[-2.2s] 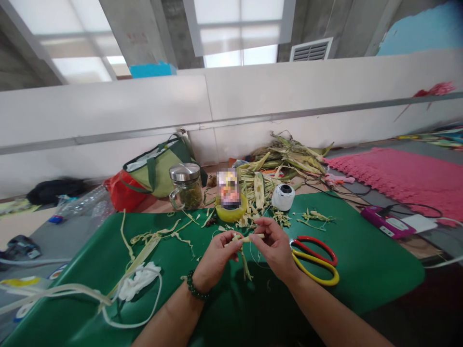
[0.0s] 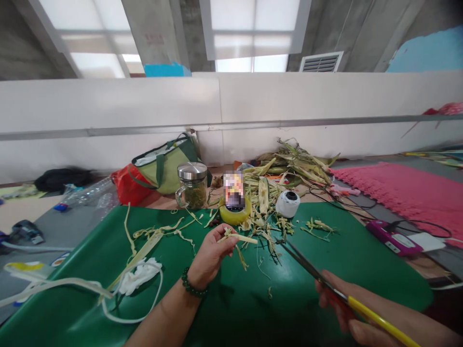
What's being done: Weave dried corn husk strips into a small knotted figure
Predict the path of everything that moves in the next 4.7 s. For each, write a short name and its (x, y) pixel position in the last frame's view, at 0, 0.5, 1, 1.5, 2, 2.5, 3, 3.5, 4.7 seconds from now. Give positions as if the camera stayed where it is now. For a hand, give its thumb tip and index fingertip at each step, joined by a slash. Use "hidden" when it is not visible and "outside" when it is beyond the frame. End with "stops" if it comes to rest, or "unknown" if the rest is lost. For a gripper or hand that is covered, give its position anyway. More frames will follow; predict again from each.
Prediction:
scissors with red and yellow handles: (335, 285) (297, 282) (293, 280) (322, 259) (322, 254) (332, 262) stops
small knotted corn husk figure: (237, 237) (239, 240) (237, 241) (238, 236) (241, 237) (245, 244) (249, 265) (263, 263) (253, 233)
left hand: (243, 236)/(236, 236) (247, 241)/(239, 240) (247, 242)/(236, 240) (244, 240)/(243, 229) (247, 238)/(239, 230) (257, 254)/(243, 238) (261, 279)/(255, 270) (269, 272)/(268, 272) (254, 236)/(253, 239)

